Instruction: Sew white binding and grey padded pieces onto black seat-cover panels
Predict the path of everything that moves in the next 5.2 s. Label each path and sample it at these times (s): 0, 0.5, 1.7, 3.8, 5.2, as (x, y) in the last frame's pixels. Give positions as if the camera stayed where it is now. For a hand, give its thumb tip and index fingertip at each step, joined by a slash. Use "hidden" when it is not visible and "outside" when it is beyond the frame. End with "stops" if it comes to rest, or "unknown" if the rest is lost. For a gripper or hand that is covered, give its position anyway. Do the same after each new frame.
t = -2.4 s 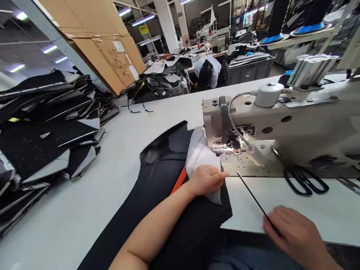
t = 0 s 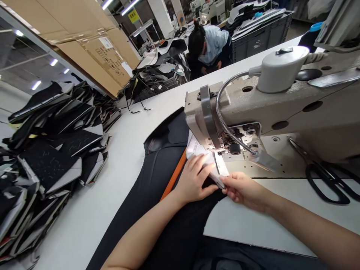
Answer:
black seat-cover panel with orange stripe and grey flap: (164, 195) (162, 202) (163, 178) (161, 183) (128, 218)
white binding strip: (220, 164) (221, 166) (219, 159) hidden (189, 170)
left hand: (217, 181)/(214, 165) (207, 183)/(214, 182) (213, 163)/(215, 161) (212, 151)/(213, 153) (186, 196)/(190, 184)
right hand: (216, 178)/(223, 189) (229, 179)/(231, 180) (228, 177)/(221, 173) (228, 165)/(223, 160) (203, 183)/(199, 181)

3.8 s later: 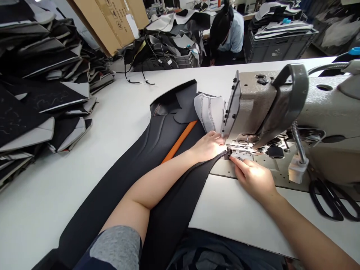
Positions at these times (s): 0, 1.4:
black seat-cover panel with orange stripe and grey flap: (160, 169) (118, 202)
left hand: (224, 147)/(223, 150) (189, 188)/(195, 177)
right hand: (238, 165)/(232, 159) (210, 179)/(204, 175)

